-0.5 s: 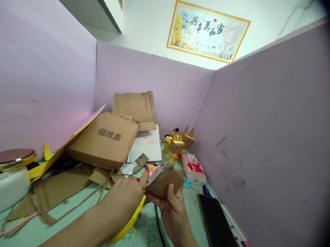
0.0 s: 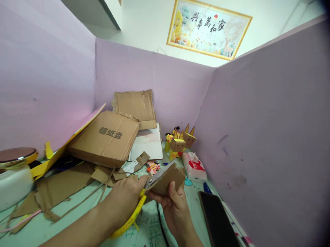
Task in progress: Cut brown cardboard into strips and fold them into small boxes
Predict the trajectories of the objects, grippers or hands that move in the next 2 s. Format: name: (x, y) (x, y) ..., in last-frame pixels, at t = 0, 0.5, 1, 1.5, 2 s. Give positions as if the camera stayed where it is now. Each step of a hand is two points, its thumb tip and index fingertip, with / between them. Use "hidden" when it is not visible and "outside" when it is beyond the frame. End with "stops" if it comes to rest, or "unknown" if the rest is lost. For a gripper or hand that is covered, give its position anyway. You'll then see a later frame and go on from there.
scissors with red and yellow handles: (139, 194) (107, 194) (92, 202) stops
long brown cardboard strip: (167, 181) (151, 205) (142, 214) (140, 220) (135, 224)
left hand: (142, 196)/(152, 177) (110, 196)/(116, 191) (135, 184)/(138, 186) (142, 193)/(142, 196) (136, 178)/(134, 176)
right hand: (172, 179)/(170, 166) (171, 174)/(164, 173) (150, 187)/(141, 187) (148, 191)/(148, 201) (134, 216)/(132, 206)

